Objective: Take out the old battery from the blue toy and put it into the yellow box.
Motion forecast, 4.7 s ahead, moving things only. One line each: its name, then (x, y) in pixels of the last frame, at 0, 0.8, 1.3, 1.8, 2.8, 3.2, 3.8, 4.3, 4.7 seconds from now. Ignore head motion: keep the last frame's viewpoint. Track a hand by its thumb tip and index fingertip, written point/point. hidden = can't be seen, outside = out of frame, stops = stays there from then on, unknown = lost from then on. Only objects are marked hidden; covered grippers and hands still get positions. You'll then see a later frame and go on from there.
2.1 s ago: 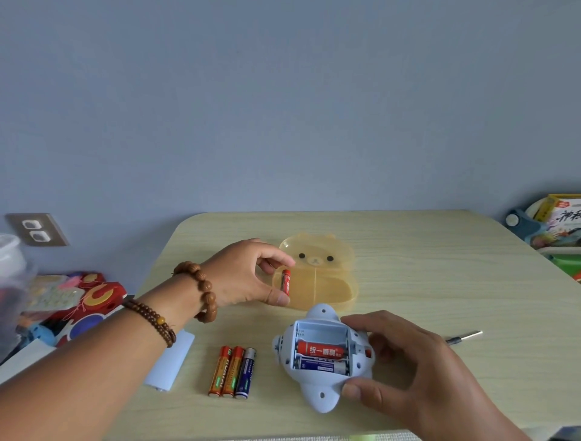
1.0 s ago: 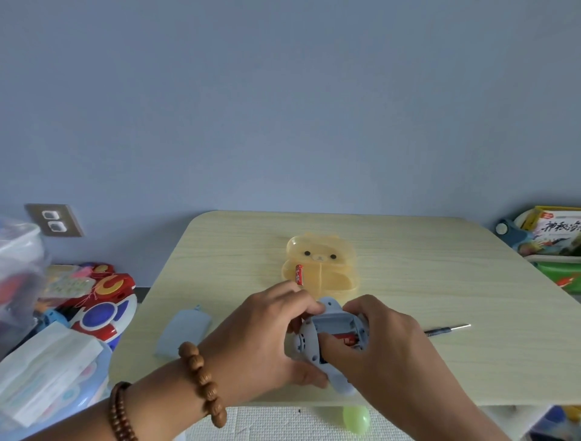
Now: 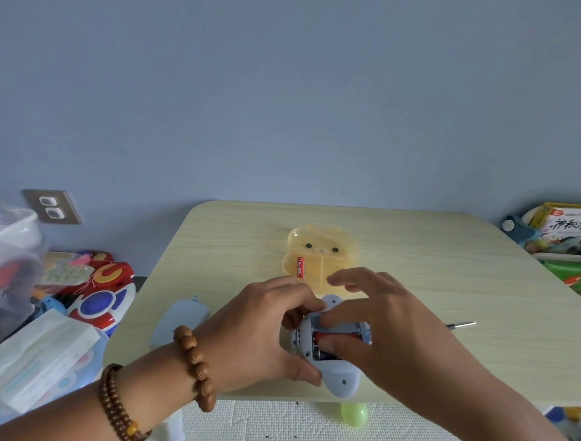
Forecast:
blue airplane toy: (334, 347) (334, 341) (336, 338) (337, 339) (355, 334) (360, 331) (363, 329) (363, 340) (355, 341)
red battery: (334, 336) (347, 271) (329, 249) (318, 269) stops
dark blue battery: (324, 354) (324, 354) (324, 354) (324, 354) hidden hidden hidden (366, 350) (332, 300)
left hand: (328, 385)/(328, 310) (318, 376)/(322, 309) (326, 372)/(328, 301) (324, 373)/(328, 303) (371, 335)/(343, 300) (373, 331)/(339, 286) (374, 321)/(350, 290) (385, 351)/(359, 334) (360, 315)/(345, 319)
right hand: (316, 341)/(311, 324) (352, 272)/(348, 264) (310, 272)/(322, 235) (302, 283)/(307, 238) (350, 377)/(354, 308) (354, 375)/(354, 309) (353, 371)/(354, 307) (353, 372)/(355, 307) (351, 377)/(354, 303)

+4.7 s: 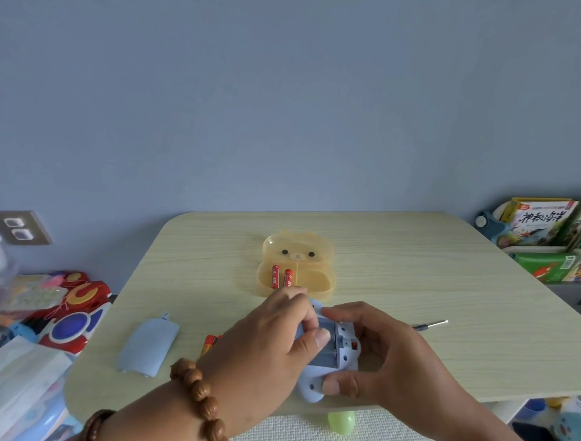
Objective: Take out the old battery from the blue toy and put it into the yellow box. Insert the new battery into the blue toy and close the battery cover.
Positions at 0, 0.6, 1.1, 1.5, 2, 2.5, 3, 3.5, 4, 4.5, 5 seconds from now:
blue airplane toy: (325, 350) (311, 347) (311, 347) (310, 347) (310, 346) (310, 346) (314, 350) (316, 356) stops
dark blue battery: (295, 311) (260, 255) (265, 267) (266, 276) stops
orange battery: (208, 344) (208, 344) (208, 344) (208, 344) (208, 344) (226, 310) (306, 309) (311, 318) (317, 327) stops
left hand: (327, 323)/(314, 328) (280, 268)/(274, 247) (276, 291)/(278, 248) (272, 292)/(278, 251) (205, 404)/(240, 313) (243, 329)/(247, 305) (315, 319)/(321, 307) (326, 328)/(332, 322) (324, 334)/(326, 319) (326, 319)/(316, 306) (327, 334)/(312, 311)
right hand: (321, 387)/(324, 311) (320, 393)/(322, 314) (321, 398)/(321, 318) (318, 394)/(320, 313) (321, 394)/(321, 314) (319, 391)/(321, 313) (321, 391)/(321, 314) (321, 387)/(317, 320) stops

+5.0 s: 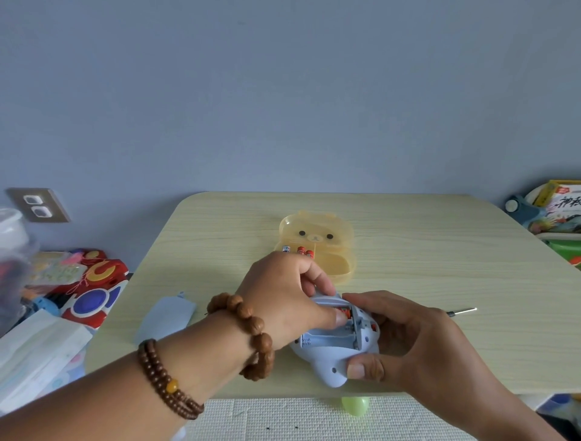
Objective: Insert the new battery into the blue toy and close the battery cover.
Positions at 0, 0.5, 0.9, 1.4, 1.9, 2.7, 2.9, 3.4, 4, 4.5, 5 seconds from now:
orange battery: (343, 314) (328, 316) stops
orange battery: (233, 337) (233, 337) (228, 328) (285, 295) (327, 322) (335, 326) (331, 329) (329, 330) stops
dark blue battery: (242, 346) (242, 346) (242, 346) (242, 346) (242, 346) (242, 346) (242, 346) (242, 346) (240, 335) (311, 294) (343, 329)
left hand: (350, 317)/(334, 293) (236, 369)/(263, 282) (233, 351)/(254, 308) (293, 313)/(306, 290) (336, 323)/(331, 313) (339, 329)/(328, 311) (324, 318)/(300, 297) (324, 328)/(308, 308) (271, 360)/(259, 305) (322, 308)/(322, 286) (348, 334)/(355, 321)
right hand: (344, 375)/(340, 301) (353, 390)/(340, 307) (349, 387)/(339, 311) (346, 379)/(339, 305) (345, 376)/(341, 301) (348, 372)/(345, 296) (344, 373)/(342, 299) (348, 373)/(344, 296) (347, 370)/(341, 297) stops

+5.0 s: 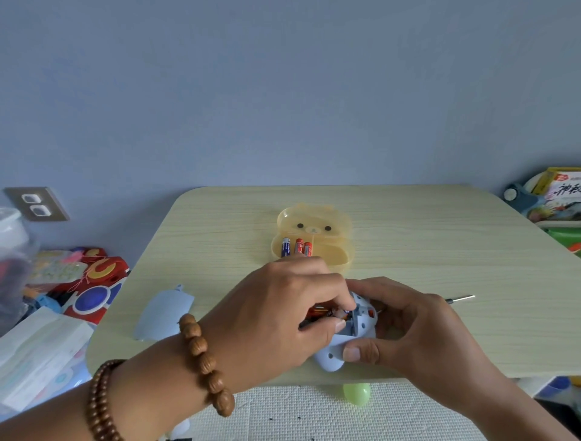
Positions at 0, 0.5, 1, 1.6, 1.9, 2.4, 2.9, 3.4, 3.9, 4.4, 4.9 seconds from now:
blue airplane toy: (343, 329) (344, 330) (334, 317) (322, 315) (323, 317) (323, 321) stops
dark blue battery: (340, 315) (345, 325) (330, 324) (318, 322) (318, 327) (327, 327) (327, 327) (327, 327) (327, 327) hidden hidden
light blue battery cover: (163, 314) (163, 314) (163, 314) (163, 314) (163, 314) (174, 306) (180, 302) (317, 279) (316, 302) (319, 307) (320, 306)
left hand: (346, 320)/(352, 308) (349, 322)/(357, 312) (357, 342)/(350, 296) (339, 369)/(324, 282) (336, 373)/(323, 287) (266, 310)/(254, 246) (195, 316)/(165, 305) (321, 316)/(330, 244) (323, 333)/(332, 267) (323, 338)/(330, 276) (324, 340)/(332, 279)
right hand: (343, 353)/(338, 285) (342, 352)/(338, 283) (340, 345)/(339, 283) (342, 316)/(332, 283) (343, 319)/(329, 286) (335, 367)/(332, 285) (331, 363)/(331, 283) (328, 359)/(328, 285) (326, 356)/(324, 286) (347, 293)/(323, 287) (350, 294)/(326, 287)

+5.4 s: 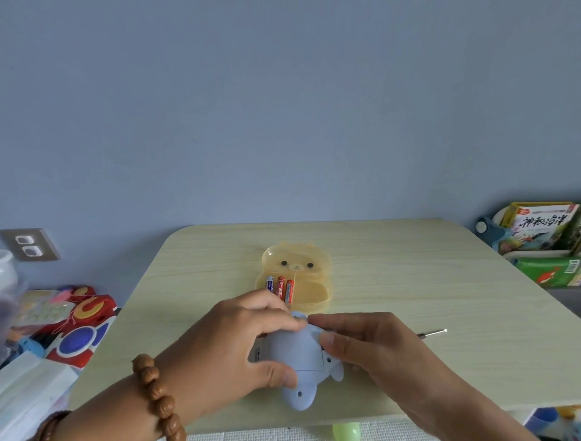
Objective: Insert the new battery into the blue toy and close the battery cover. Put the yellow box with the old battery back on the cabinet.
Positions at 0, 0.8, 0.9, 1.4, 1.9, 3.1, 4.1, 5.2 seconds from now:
blue airplane toy: (300, 359) (289, 362) (288, 363) (270, 357) (263, 348) (177, 300) stops
yellow bear box: (296, 275) (296, 275) (296, 275) (296, 275) (296, 275) (296, 275) (295, 278) (290, 328)
light blue battery cover: (296, 350) (288, 354) (287, 354) (271, 351) hidden hidden hidden hidden
left hand: (303, 386)/(310, 325) (291, 379)/(279, 321) (292, 376)/(279, 323) (273, 386)/(268, 310) (259, 383)/(269, 313) (163, 320)/(171, 275) (165, 320)/(173, 274) (267, 382)/(256, 359)
right hand: (317, 337)/(309, 322) (316, 346)/(301, 326) (317, 347)/(302, 324) (297, 345)/(297, 316) (286, 389)/(281, 336) (191, 305)/(198, 283) (308, 312)/(310, 306) (317, 355)/(313, 333)

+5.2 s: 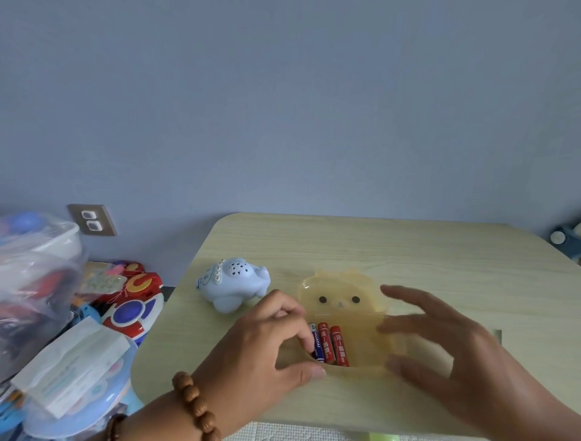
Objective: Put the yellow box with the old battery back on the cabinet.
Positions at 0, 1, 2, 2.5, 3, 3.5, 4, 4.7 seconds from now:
yellow bear box: (350, 326) (354, 341) (353, 349) (358, 343) (365, 361) (379, 335) (359, 333) (333, 321)
small screwdriver: (498, 336) (498, 336) (498, 336) (498, 336) (498, 336) (498, 336) (498, 336) (437, 306)
left hand: (326, 380)/(313, 354) (318, 376)/(329, 303) (334, 362)/(332, 317) (365, 391)/(360, 307) (374, 404)/(370, 332) (370, 366)/(364, 298) (350, 398)/(346, 300) (320, 381)/(320, 290)
right hand: (388, 359)/(376, 335) (403, 355)/(389, 333) (369, 400)/(352, 328) (370, 397)/(361, 322) (365, 402)/(358, 344) (374, 375)/(374, 319) (462, 345)/(496, 339) (431, 309)/(416, 309)

